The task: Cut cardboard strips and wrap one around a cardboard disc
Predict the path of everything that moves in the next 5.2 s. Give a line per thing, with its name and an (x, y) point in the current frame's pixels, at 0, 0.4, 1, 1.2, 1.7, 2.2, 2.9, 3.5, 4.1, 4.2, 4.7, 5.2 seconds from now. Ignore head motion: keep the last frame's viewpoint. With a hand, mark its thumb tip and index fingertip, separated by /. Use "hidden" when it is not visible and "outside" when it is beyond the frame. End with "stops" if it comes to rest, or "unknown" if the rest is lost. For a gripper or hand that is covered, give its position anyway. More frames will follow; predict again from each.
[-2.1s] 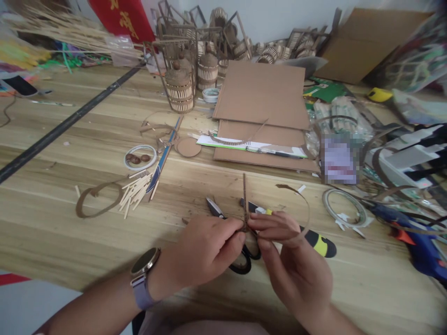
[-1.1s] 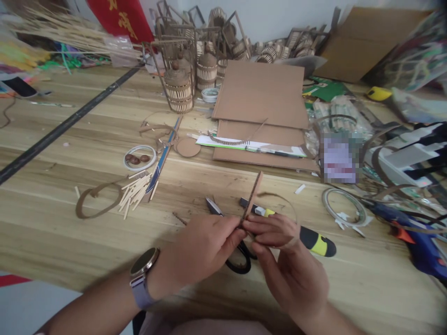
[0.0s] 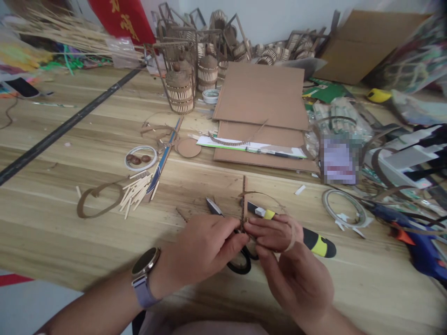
thin curled brown paper strip: (290, 221) (285, 221) (293, 214) (285, 222) (296, 219) (292, 221) (286, 237) (303, 223) (289, 237) (294, 244) (314, 243) (303, 242)
left hand: (247, 234)/(237, 242) (240, 230)/(235, 242) (247, 234)/(234, 239) (243, 229)/(237, 238) (247, 235)/(233, 246) (243, 229)/(235, 240) (240, 226)/(237, 232) (244, 231)/(238, 241) (242, 228)/(236, 237) (244, 230)/(235, 241) (243, 230)/(236, 242) (241, 227)/(239, 238)
right hand: (258, 242)/(255, 246) (252, 234)/(248, 238) (256, 239)/(255, 244) (251, 235)/(250, 238) (258, 238)/(259, 238) (254, 235)/(255, 241) (249, 234)/(249, 238) (261, 233)/(260, 235) (250, 232)/(248, 236) (254, 232)/(249, 235) (259, 236)/(259, 242) (252, 234)/(248, 236)

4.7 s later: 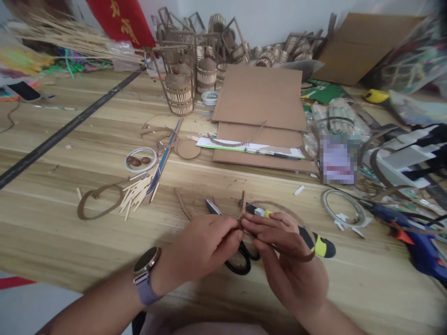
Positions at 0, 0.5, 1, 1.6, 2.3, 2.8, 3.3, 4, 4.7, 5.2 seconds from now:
long corrugated cardboard strip: (240, 221) (240, 221) (241, 223) (240, 223) (237, 222) (237, 223) (188, 211) stops
thin curled brown paper strip: (312, 242) (301, 241) (312, 213) (308, 236) (303, 221) (282, 197) (308, 197) (313, 208) (323, 212) (323, 229)
right hand: (257, 236)/(258, 242) (251, 234)/(246, 236) (262, 232)/(260, 232) (253, 231)/(250, 234) (252, 235)/(248, 238) (254, 236)/(255, 238) (260, 231)/(254, 225) (253, 235)/(251, 239) (255, 238)/(255, 240) (254, 238)/(251, 243)

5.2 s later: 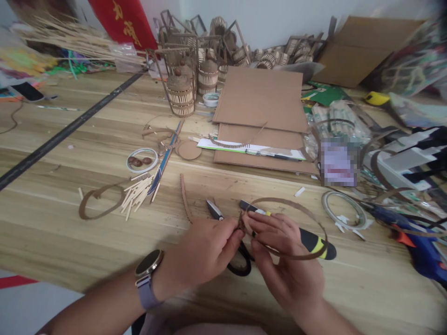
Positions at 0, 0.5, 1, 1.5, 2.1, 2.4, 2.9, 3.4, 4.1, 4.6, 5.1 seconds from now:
long corrugated cardboard strip: (189, 212) (190, 212) (188, 212) (192, 209) (192, 208) (192, 202) (181, 156) (232, 143) stops
thin curled brown paper strip: (323, 231) (322, 211) (319, 218) (313, 191) (298, 191) (297, 188) (323, 172) (291, 181) (329, 191) (318, 165) (342, 153)
black-handled scissors: (222, 219) (222, 219) (222, 219) (222, 219) (222, 219) (222, 219) (222, 219) (222, 219) (239, 197) (245, 187) (247, 187)
yellow and black utility knife: (303, 237) (303, 237) (303, 237) (303, 237) (303, 237) (303, 237) (303, 237) (303, 237) (322, 200) (319, 183) (368, 203)
left hand: (241, 231)/(235, 242) (248, 238)/(238, 246) (241, 230)/(234, 242) (239, 235)/(235, 248) (235, 232)/(235, 246) (237, 233)/(236, 245) (257, 191)/(253, 191) (261, 190)/(255, 186) (245, 230)/(254, 223) (201, 157)/(204, 153) (241, 203)/(241, 201)
right hand: (254, 239)/(252, 244) (264, 240)/(262, 244) (254, 235)/(252, 237) (264, 233)/(259, 235) (268, 229)/(266, 232) (306, 203)/(303, 215) (304, 210)/(301, 215) (290, 209)/(274, 202) (315, 204)/(316, 196) (321, 205)/(304, 193) (347, 185)/(336, 188)

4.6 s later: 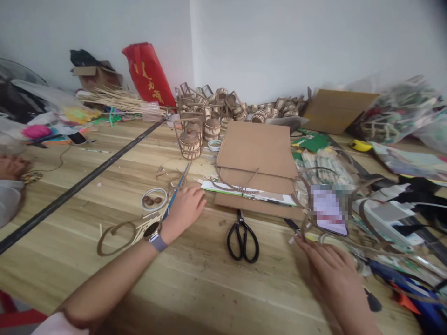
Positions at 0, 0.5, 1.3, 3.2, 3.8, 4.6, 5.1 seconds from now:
long corrugated cardboard strip: (230, 186) (230, 186) (228, 194) (235, 290) (253, 265) (254, 289) (255, 290)
thin curled brown paper strip: (305, 214) (321, 207) hidden hidden hidden hidden hidden
curved corrugated cardboard strip: (241, 189) (241, 189) (257, 184) (266, 290) (275, 235) stops
black-handled scissors: (242, 231) (243, 231) (245, 233) hidden (242, 217) stops
yellow and black utility knife: (302, 236) (300, 250) stops
white double-sided tape roll: hidden hidden hidden hidden hidden (366, 272) (381, 266)
round cardboard disc: (194, 189) (181, 242) stops
left hand: (204, 200)/(207, 196) (237, 248)/(238, 245) (233, 256)/(244, 246) unknown
right hand: (313, 255)/(296, 241) (329, 239)/(322, 240) (240, 198)/(236, 199) (266, 280)/(264, 290) (274, 274)/(263, 263) (344, 270)/(341, 270) (396, 270)/(392, 279)

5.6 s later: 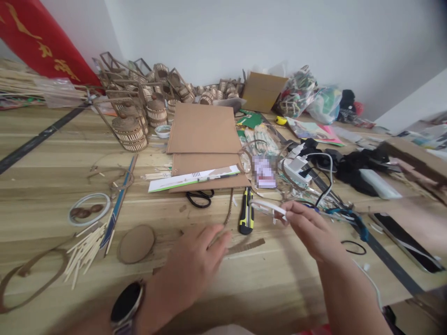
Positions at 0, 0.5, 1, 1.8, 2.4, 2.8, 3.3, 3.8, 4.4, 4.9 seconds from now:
long corrugated cardboard strip: (229, 249) (229, 249) (229, 249) (229, 249) (229, 249) (229, 249) (229, 249) (229, 249) (229, 249) (205, 258)
white double-sided tape roll: (270, 208) (258, 204) (238, 210) (213, 225) (222, 233) (216, 229) (216, 232) (211, 219) (228, 216) (234, 281)
left hand: (221, 246)/(230, 236) (250, 207)/(245, 221) (232, 215)/(226, 229) (201, 225)/(201, 211) (204, 232)/(209, 233) (205, 237)/(209, 232) (202, 235)/(205, 235) (198, 226)/(195, 223) (185, 249)/(195, 239) (188, 266)/(193, 260)
right hand: (283, 211)/(283, 217) (274, 215)/(272, 201) (275, 211)/(272, 201) (232, 225)/(219, 239) (242, 231)/(236, 251) (218, 232)/(214, 217) (220, 233)/(218, 222) (203, 244)/(196, 231) (227, 229)/(219, 230) (218, 256)/(229, 267)

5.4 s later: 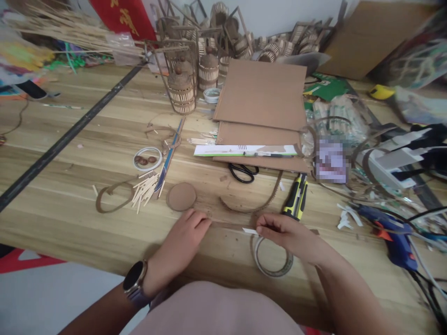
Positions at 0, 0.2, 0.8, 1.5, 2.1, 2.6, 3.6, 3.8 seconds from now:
long corrugated cardboard strip: (236, 227) (236, 227) (278, 226) (275, 222) stops
white double-sided tape roll: (273, 254) (272, 252) (244, 246) stops
left hand: (204, 224)/(211, 225) (205, 226)/(210, 230) (203, 227)/(214, 220) (204, 227)/(214, 223) (204, 227)/(214, 225) (204, 227)/(214, 225) (201, 227)/(204, 233) (213, 231)/(213, 236)
right hand: (255, 229)/(263, 237) (251, 227)/(259, 237) (226, 223)/(227, 230) (224, 221)/(226, 227) stops

